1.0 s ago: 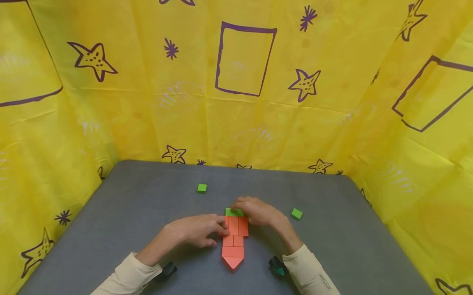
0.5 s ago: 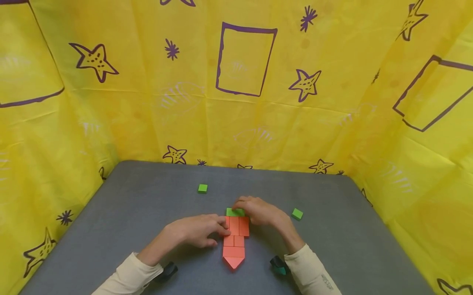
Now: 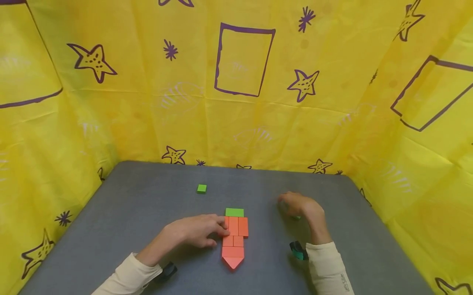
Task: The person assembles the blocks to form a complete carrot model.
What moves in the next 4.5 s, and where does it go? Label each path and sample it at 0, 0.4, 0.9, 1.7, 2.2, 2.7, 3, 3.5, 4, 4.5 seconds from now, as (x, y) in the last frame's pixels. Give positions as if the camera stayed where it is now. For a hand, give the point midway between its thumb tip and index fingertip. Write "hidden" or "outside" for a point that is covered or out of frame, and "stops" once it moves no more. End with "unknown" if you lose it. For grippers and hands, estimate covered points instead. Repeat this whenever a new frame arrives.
small green square block: (296, 216) (289, 211) (289, 211) (285, 208) (258, 201) (246, 207) (246, 207) (246, 207) (247, 209) hidden
right hand: (281, 211) (288, 216) (289, 215) (286, 212) (255, 205) (243, 211) (242, 211) (242, 211) (245, 218) (246, 227)

